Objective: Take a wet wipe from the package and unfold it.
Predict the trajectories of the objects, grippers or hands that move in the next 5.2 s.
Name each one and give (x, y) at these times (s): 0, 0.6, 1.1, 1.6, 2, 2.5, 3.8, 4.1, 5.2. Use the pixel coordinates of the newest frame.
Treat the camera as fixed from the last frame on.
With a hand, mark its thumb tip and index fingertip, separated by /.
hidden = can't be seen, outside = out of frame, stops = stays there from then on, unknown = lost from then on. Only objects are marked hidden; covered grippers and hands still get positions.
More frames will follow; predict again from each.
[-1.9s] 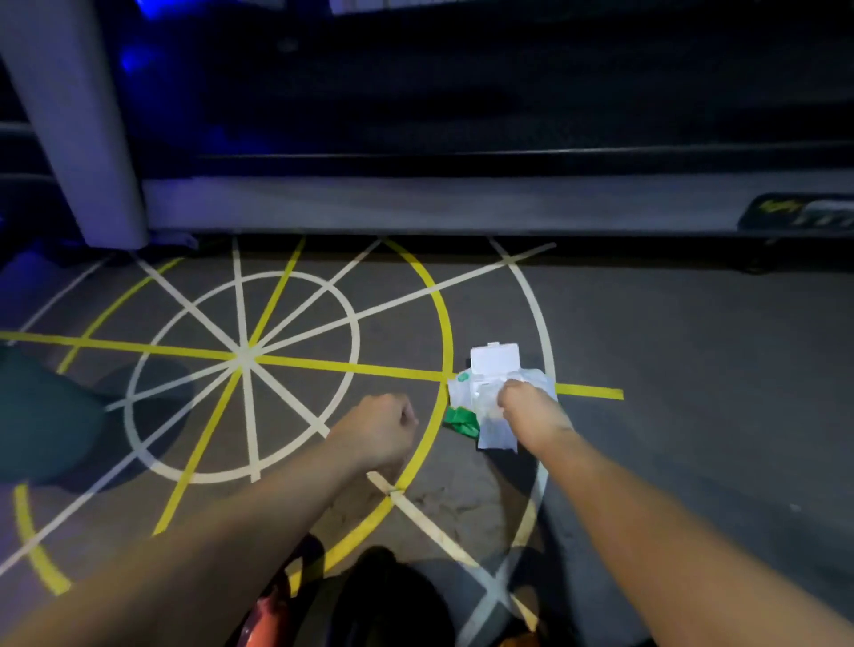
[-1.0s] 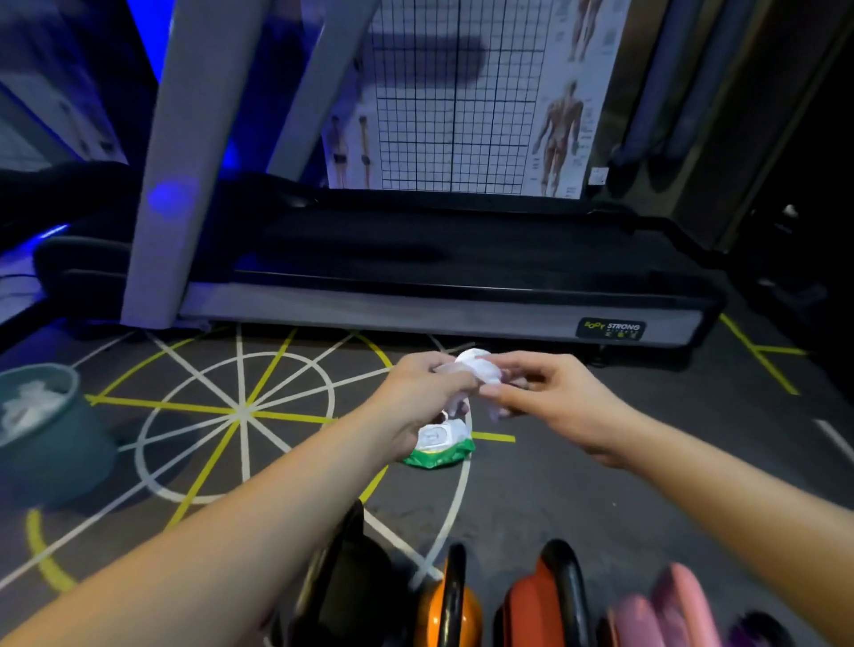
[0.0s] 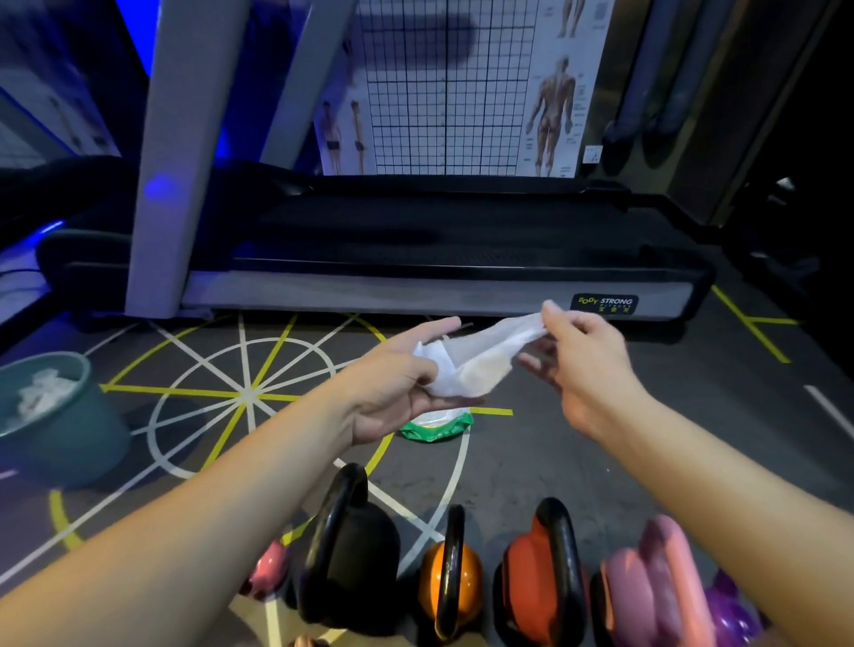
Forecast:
white wet wipe: (491, 350) (557, 340) (561, 359) (515, 380) (497, 368) (537, 348) (468, 371) (457, 383) (487, 354)
white wet wipe: hidden (469, 358) (413, 338) (424, 393) (452, 401) (428, 444) stops
left hand: (433, 392)/(466, 334) (429, 366)/(445, 348) (374, 329)/(388, 330) (433, 376)/(431, 369) (447, 387)/(438, 367) (540, 356)/(540, 352) (456, 365)/(452, 336) (444, 363)/(442, 354) (473, 329)/(459, 346)
right hand: (544, 304)/(543, 319) (637, 311)/(625, 317) (643, 324)/(635, 330) (529, 332)/(529, 335) (510, 348)/(510, 350) (548, 314)/(543, 317) (490, 334)/(491, 330) (483, 392)/(486, 361) (496, 333)/(499, 347)

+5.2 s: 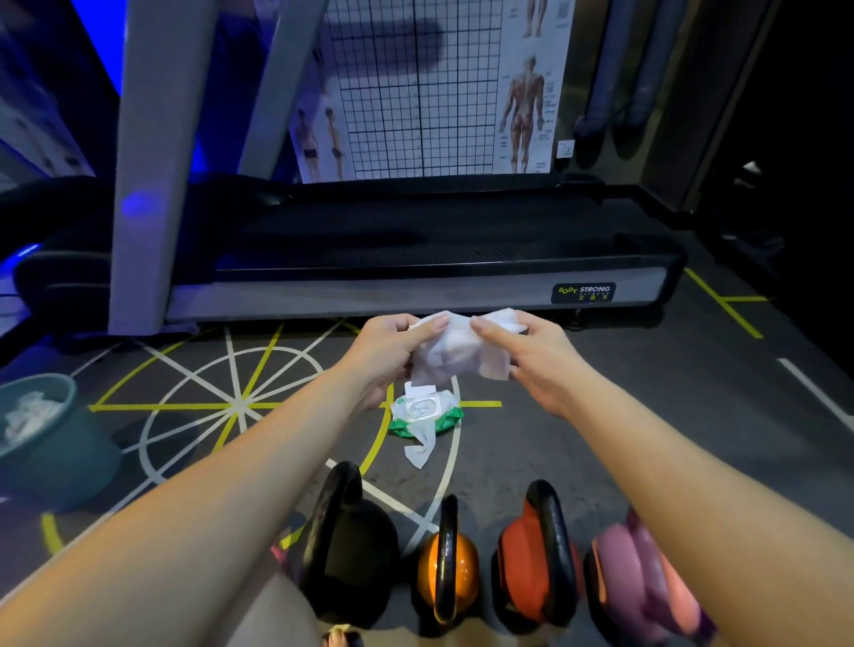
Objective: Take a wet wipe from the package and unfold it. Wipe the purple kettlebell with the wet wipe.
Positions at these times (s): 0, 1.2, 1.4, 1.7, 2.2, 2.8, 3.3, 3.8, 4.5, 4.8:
white wet wipe: (464, 343) (394, 381) (387, 379) (382, 381) (378, 372) (492, 365) (767, 486) (795, 532) (763, 548) (790, 562)
white wet wipe: (420, 440) (420, 440) (420, 440) (415, 440) (416, 395) (439, 407) stops
left hand: (449, 320)/(437, 337) (393, 366)/(396, 367) (387, 364)/(386, 363) (378, 369)/(383, 369) (377, 361)/(383, 362) (490, 350)/(491, 350) (661, 426)/(651, 424) (749, 499)/(740, 500) (716, 448)/(711, 456) (789, 501)/(780, 504)
right hand: (470, 322)/(475, 335) (448, 401)/(430, 395) (427, 434)/(426, 424) (427, 448)/(426, 444) (428, 404)/(421, 403) (506, 349)/(495, 361) (786, 469)/(779, 484) (819, 525)/(819, 536) (751, 533)/(746, 552) (790, 570)/(780, 567)

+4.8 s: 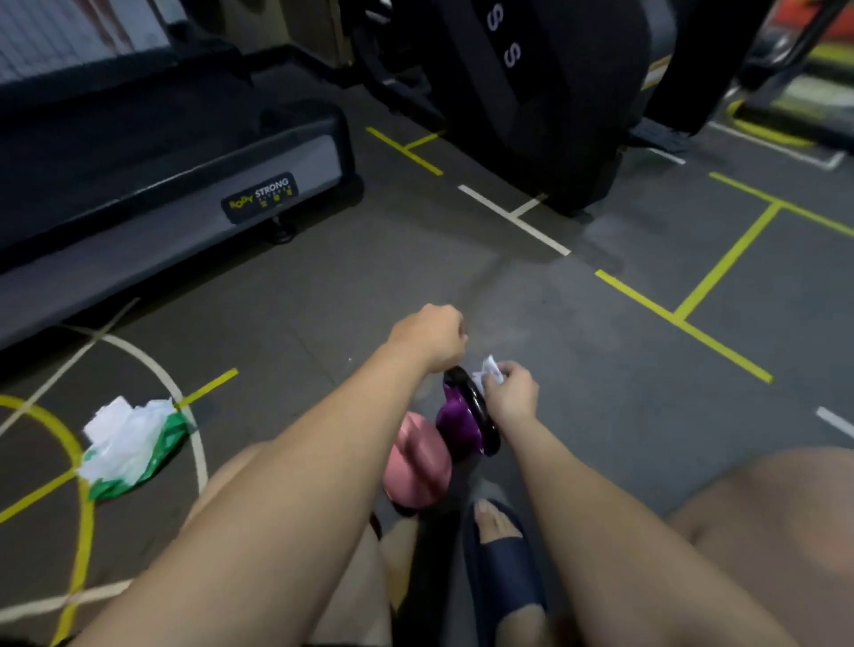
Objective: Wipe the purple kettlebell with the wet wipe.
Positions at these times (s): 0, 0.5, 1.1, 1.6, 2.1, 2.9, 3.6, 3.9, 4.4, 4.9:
white wet wipe: (488, 372) (549, 363) (566, 431) (582, 430) (578, 449) (500, 499) (506, 503) (510, 493) (514, 499) (541, 485)
purple kettlebell with black handle: (466, 418) (468, 425) (469, 413) (466, 429) (491, 492) (469, 507) (468, 504) (470, 497) (474, 507) (479, 512)
left hand: (461, 332)/(460, 336) (464, 396)/(461, 401) (484, 410)/(466, 407) (480, 403)/(470, 406) (536, 538)/(510, 531) (506, 572)/(482, 557) (508, 586)/(488, 575) (505, 539)/(488, 529) (508, 556)/(492, 532) (504, 555)/(487, 551)
right hand: (490, 378)/(485, 380) (556, 370)/(561, 378) (568, 433)/(552, 430) (596, 425)/(578, 411) (588, 449)/(567, 453) (500, 502)/(488, 507) (502, 505)/(505, 517) (502, 500)/(505, 511) (513, 499)/(509, 524) (537, 483)/(528, 498)

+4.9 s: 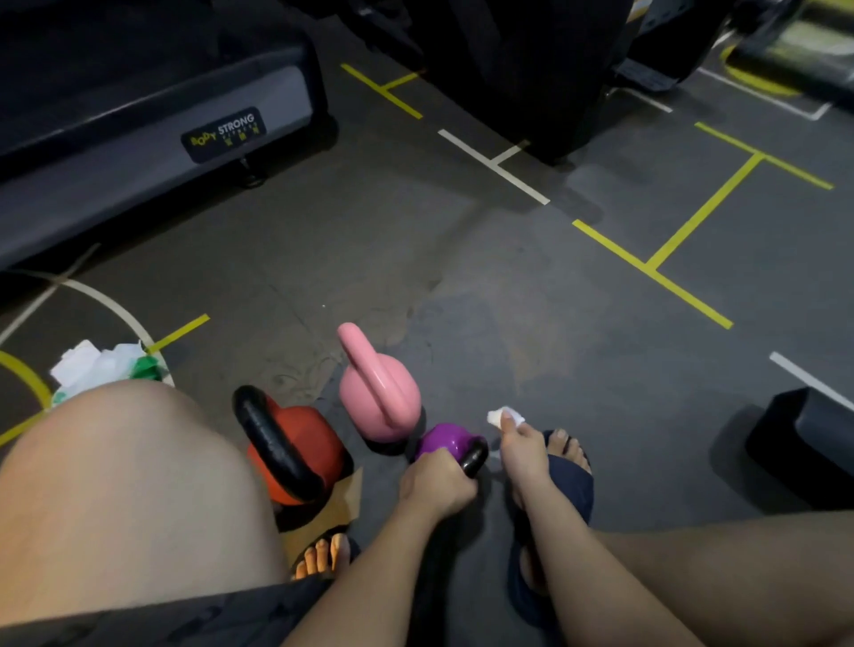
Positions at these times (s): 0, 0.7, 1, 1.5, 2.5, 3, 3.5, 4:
white wet wipe: (504, 419) (489, 414) (469, 399) (470, 387) (484, 400) (464, 390) (456, 409) (430, 446)
purple kettlebell with black handle: (450, 450) (452, 430) (451, 442) (449, 439) (453, 435) (446, 447) (444, 448) (447, 433)
left hand: (467, 480)/(452, 479) (469, 450)/(462, 440) (442, 463)/(432, 452) (462, 461)/(433, 455) (435, 487)/(440, 445) (445, 468)/(435, 447) (439, 478)/(434, 449) (430, 478)/(434, 457)
right hand: (500, 416)/(492, 431) (494, 408)/(481, 407) (470, 403)/(462, 399) (471, 395)/(469, 378) (479, 394)/(468, 389) (461, 393)/(458, 386) (457, 422)/(449, 402) (427, 452)/(412, 442)

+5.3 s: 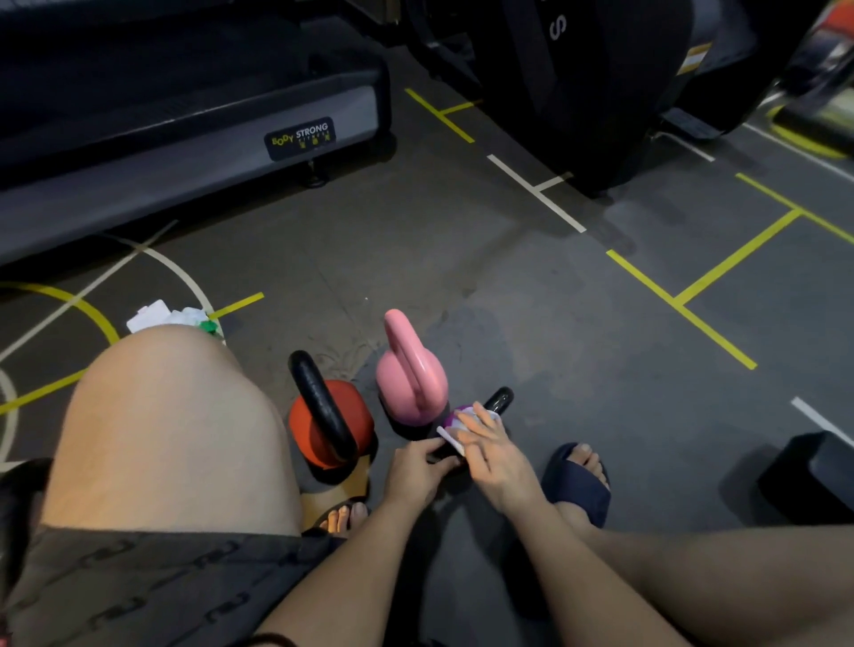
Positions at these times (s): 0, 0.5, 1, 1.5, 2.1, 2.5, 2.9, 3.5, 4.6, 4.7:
white wet wipe: (458, 432) (458, 429) (460, 428) (458, 429) (472, 432) (489, 441) (472, 427) (499, 425) (477, 423) (472, 424)
purple kettlebell with black handle: (467, 427) (466, 425) (466, 424) (471, 428) (470, 431) (473, 431) (490, 432) (511, 438) (503, 437) (502, 435)
left hand: (461, 463)/(456, 445) (466, 461)/(457, 443) (455, 469)/(425, 417) (441, 472)/(456, 434) (473, 453)/(463, 425) (466, 457)/(480, 425) (448, 428)/(458, 393) (486, 436)/(488, 406) (467, 431)/(478, 410) (463, 435)/(474, 421)
right hand: (472, 441)/(450, 428) (470, 448)/(454, 436) (473, 440)/(453, 418) (479, 439)/(471, 401) (509, 425)/(480, 377) (498, 433)/(494, 427) (504, 453)/(504, 436) (528, 461)/(520, 438) (530, 464)/(524, 448) (530, 468)/(522, 449)

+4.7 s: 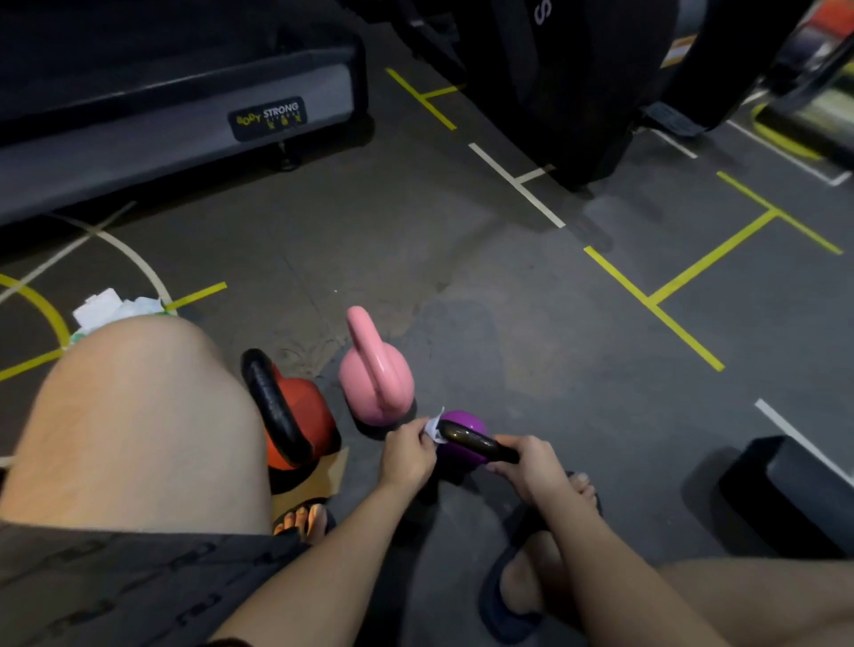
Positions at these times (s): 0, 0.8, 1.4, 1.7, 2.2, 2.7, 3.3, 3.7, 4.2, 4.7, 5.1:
white wet wipe: (434, 427) (436, 431) (418, 432) (440, 419) (454, 423) (483, 427) (510, 436) (490, 458) (495, 453) (508, 439) (503, 440)
purple kettlebell with black handle: (463, 439) (467, 443) (450, 436) (463, 439) (466, 442) (473, 443) (446, 426) (465, 437) stops
left hand: (424, 438)/(437, 424) (432, 434)/(443, 425) (428, 443)/(432, 429) (424, 432)/(445, 411) (429, 431)/(456, 407) (455, 461)/(473, 434) (495, 431)/(518, 403) (456, 431)/(469, 396) (459, 417)/(466, 403) (458, 413)/(463, 405) (448, 421)/(456, 406)
right hand: (489, 473)/(483, 454) (492, 484)/(487, 464) (472, 446)/(468, 426) (484, 465)/(478, 448) (477, 458)/(477, 427) (499, 462)/(522, 426) (504, 438)/(521, 405) (494, 456)/(508, 428) (499, 453)/(500, 442) (501, 428)/(500, 422) (498, 430)/(491, 425)

